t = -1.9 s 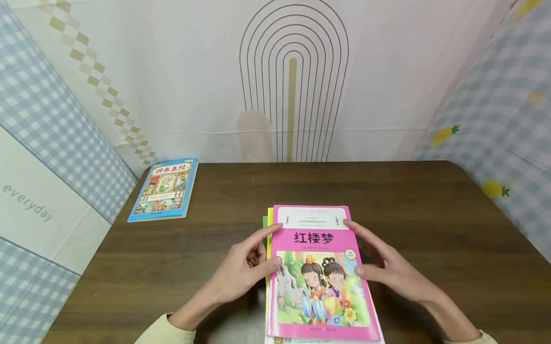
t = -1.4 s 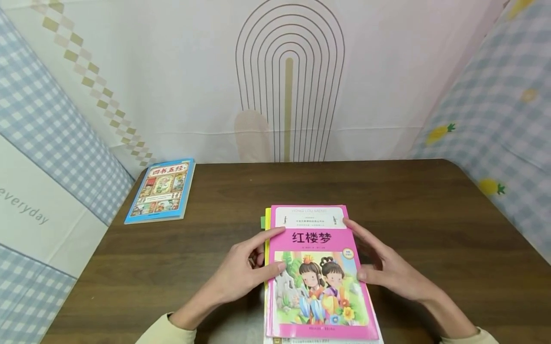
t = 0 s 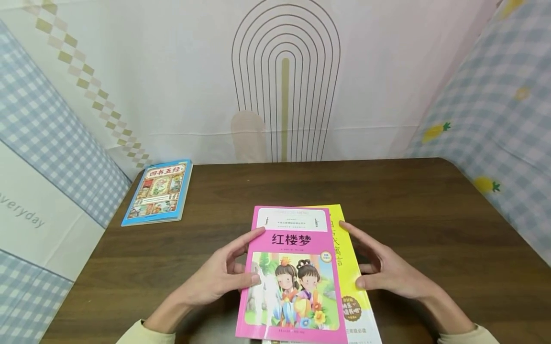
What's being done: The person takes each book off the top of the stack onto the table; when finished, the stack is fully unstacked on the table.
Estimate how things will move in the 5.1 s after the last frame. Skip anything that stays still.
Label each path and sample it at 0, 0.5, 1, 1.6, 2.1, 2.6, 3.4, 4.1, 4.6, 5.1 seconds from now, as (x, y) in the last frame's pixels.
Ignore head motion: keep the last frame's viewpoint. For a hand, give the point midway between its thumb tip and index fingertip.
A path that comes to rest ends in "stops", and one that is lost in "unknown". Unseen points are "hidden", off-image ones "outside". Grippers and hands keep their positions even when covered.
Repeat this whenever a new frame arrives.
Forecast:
pink book with two cartoon figures (红楼梦): (292, 269) (287, 268) (276, 261) (257, 238) (240, 227) (218, 218) (219, 214) (217, 194) stops
left hand: (266, 251) (263, 254) (252, 247) (235, 230) (219, 220) (199, 212) (204, 206) (205, 185) stops

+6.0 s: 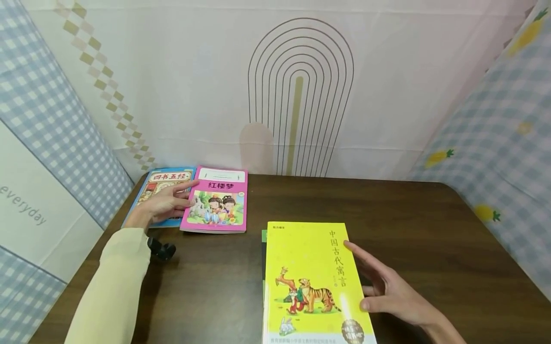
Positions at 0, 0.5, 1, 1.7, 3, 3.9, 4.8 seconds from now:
yellow book with tiger (中国古代寓言): (313, 290) (313, 290) (313, 290) (313, 290) (310, 288) (295, 285) (284, 278)
left hand: (200, 189) (201, 191) (201, 192) (208, 191) (279, 252) (266, 256) (257, 248)

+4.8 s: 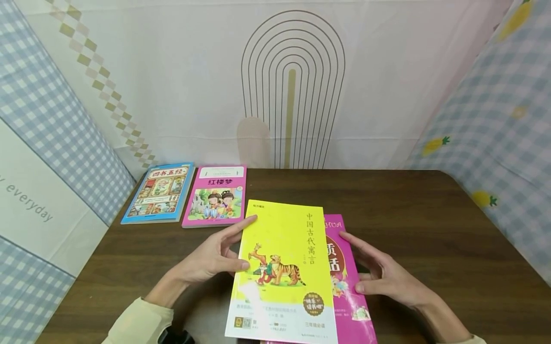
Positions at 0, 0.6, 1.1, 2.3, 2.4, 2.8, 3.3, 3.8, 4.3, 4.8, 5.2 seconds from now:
yellow book with tiger (中国古代寓言): (283, 267) (275, 257) (275, 257) (259, 195) (261, 192) (263, 182) (266, 185) (267, 189) (273, 194) stops
left hand: (256, 239) (250, 235) (248, 236) (235, 183) (237, 180) (242, 170) (247, 172) (250, 177) (258, 181) (256, 184) (252, 187)

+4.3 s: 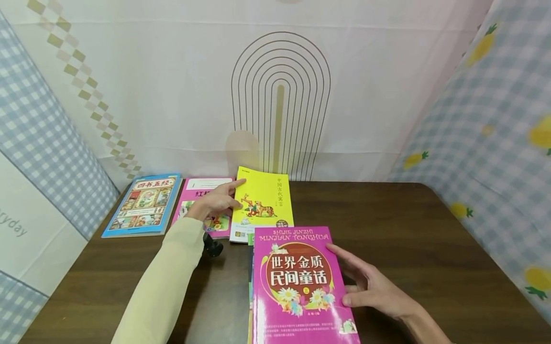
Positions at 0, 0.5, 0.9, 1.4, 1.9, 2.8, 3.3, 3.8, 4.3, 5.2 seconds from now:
magenta fairy tale book (世界金质民间童话): (300, 292) (300, 292) (300, 292) (300, 292) (300, 292) (309, 289) (312, 290) (315, 290) (321, 291) (330, 283)
left hand: (247, 191) (245, 195) (240, 198) (242, 214) (254, 239) (261, 258) (264, 263) (267, 267) stops
right hand: (336, 265) (336, 265) (336, 265) (335, 264) (336, 265) (343, 267) (345, 273) (346, 273) (349, 272) (359, 266)

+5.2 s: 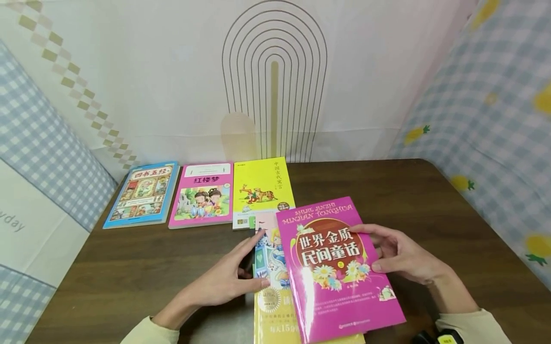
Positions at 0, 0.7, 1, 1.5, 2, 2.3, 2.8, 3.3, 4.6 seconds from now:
magenta fairy tale book (世界金质民间童话): (333, 264) (356, 210) (360, 190) (361, 176) (359, 191) (350, 190) (337, 189) (336, 190) (322, 188)
right hand: (361, 245) (385, 198) (391, 180) (388, 165) (379, 180) (369, 180) (356, 179) (353, 180) (343, 185)

